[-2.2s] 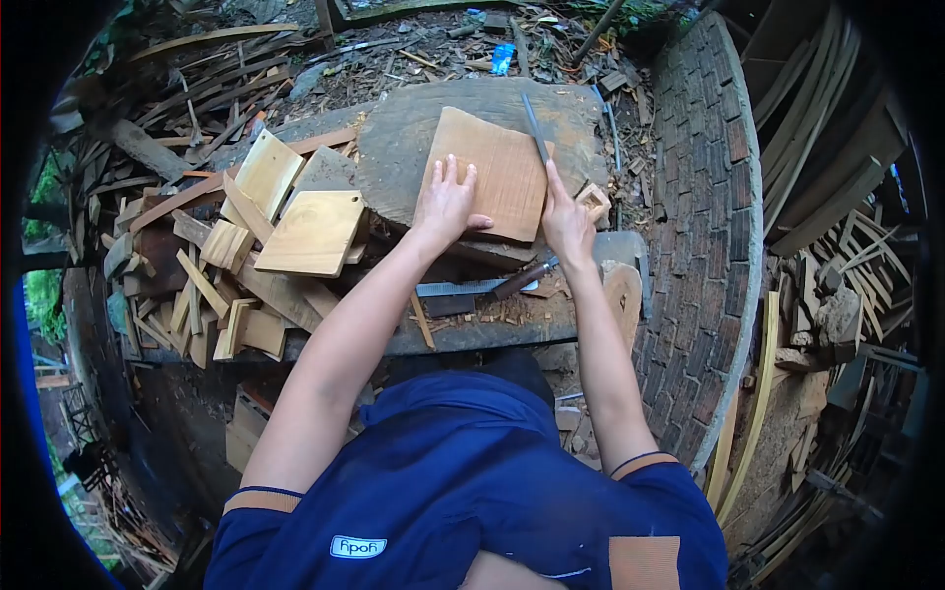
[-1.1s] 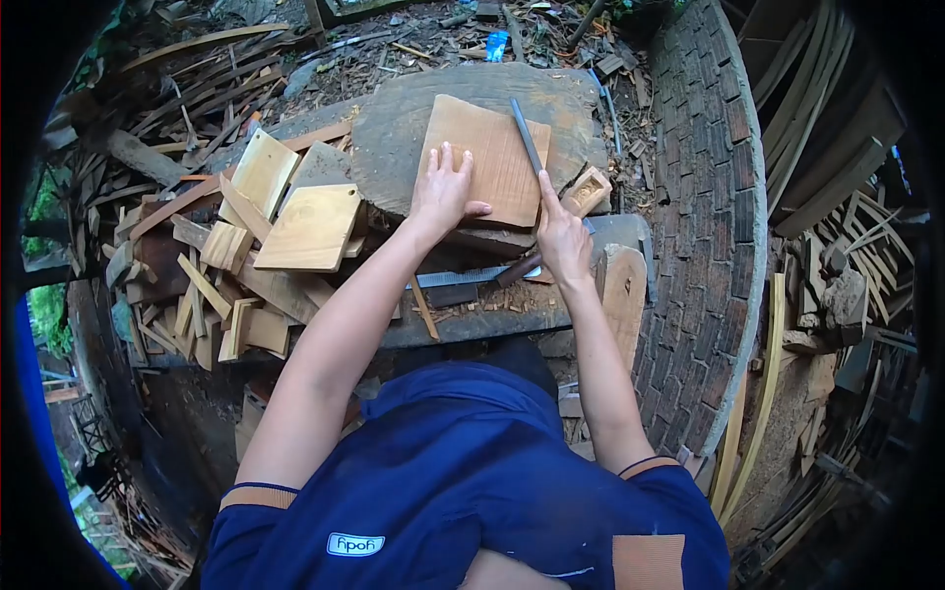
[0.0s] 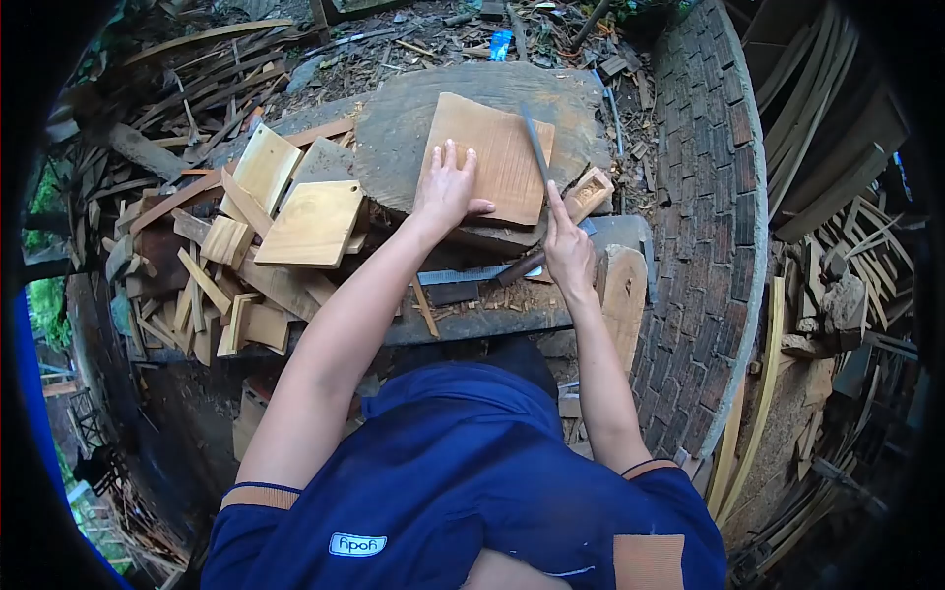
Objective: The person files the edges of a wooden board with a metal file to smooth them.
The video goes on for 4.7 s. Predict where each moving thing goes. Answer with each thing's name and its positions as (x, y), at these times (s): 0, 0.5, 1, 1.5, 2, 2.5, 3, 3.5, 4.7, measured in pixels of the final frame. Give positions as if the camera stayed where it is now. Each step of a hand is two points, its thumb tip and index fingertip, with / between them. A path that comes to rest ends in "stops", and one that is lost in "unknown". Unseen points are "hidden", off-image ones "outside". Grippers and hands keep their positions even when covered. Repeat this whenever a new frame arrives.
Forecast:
long metal file: (536, 146) (520, 170) (532, 142) (528, 146) (531, 155) (528, 154) (531, 149) (527, 160) (527, 113)
right hand: (554, 217)/(554, 183) (543, 246)/(542, 211) (550, 212)/(549, 177) (549, 213)/(545, 176) (547, 219)/(548, 186) (546, 221)/(547, 186) (547, 214)/(547, 180) (549, 229)/(548, 195) (554, 180)/(547, 146)

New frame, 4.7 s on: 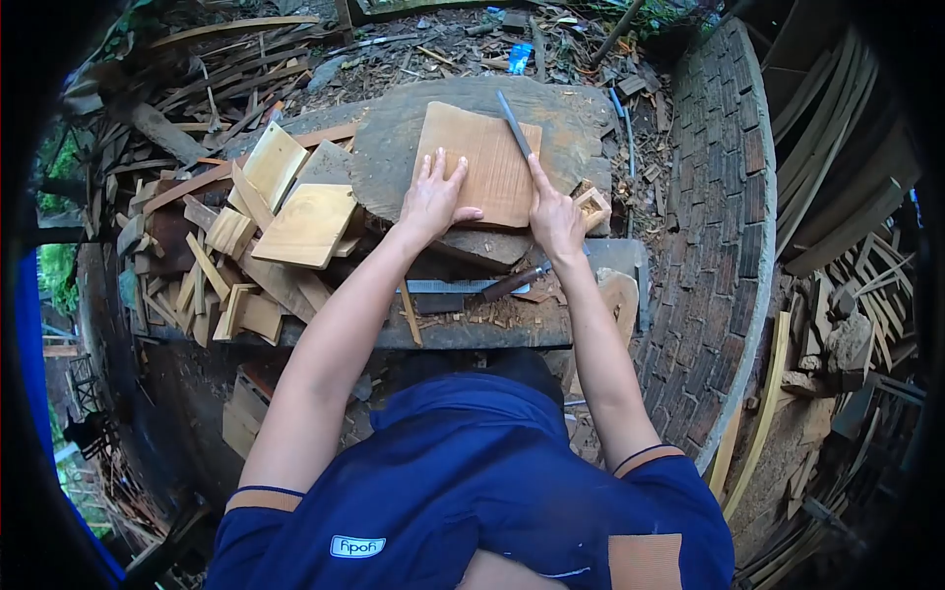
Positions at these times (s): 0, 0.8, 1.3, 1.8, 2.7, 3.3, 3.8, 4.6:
long metal file: (517, 130) (518, 157) (513, 151) (517, 144) (533, 131) (503, 166) (506, 170) (513, 142)
right hand: (540, 199)/(535, 164) (546, 223)/(540, 186) (544, 214)/(536, 178) (545, 206)/(535, 170) (553, 188)/(548, 155) (537, 234)/(530, 196) (536, 238)/(532, 204) (537, 208)/(534, 175)

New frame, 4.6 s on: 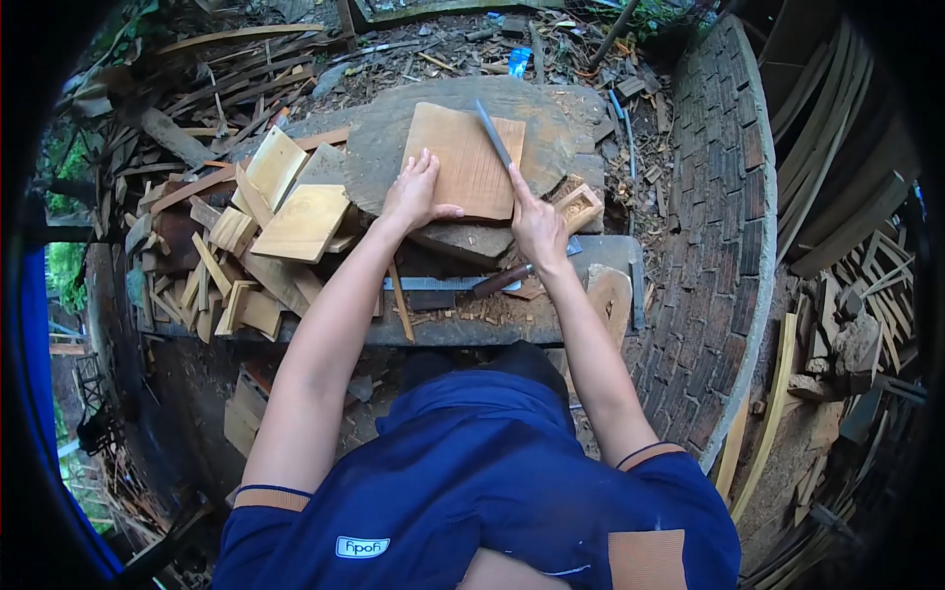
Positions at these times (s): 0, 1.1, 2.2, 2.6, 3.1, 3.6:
long metal file: (495, 137) (498, 151) (508, 119) (505, 128) (498, 66) (499, 114)
left hand: (459, 217)/(432, 154) (459, 217)/(432, 156) (460, 219)/(434, 156) (466, 211)/(437, 156) (456, 216)/(440, 157) (458, 240)/(446, 175)
right hand: (520, 201)/(516, 169) (526, 211)/(519, 175) (526, 172)/(523, 143) (532, 180)/(523, 150) (518, 107)/(525, 95) (525, 154)/(532, 140)

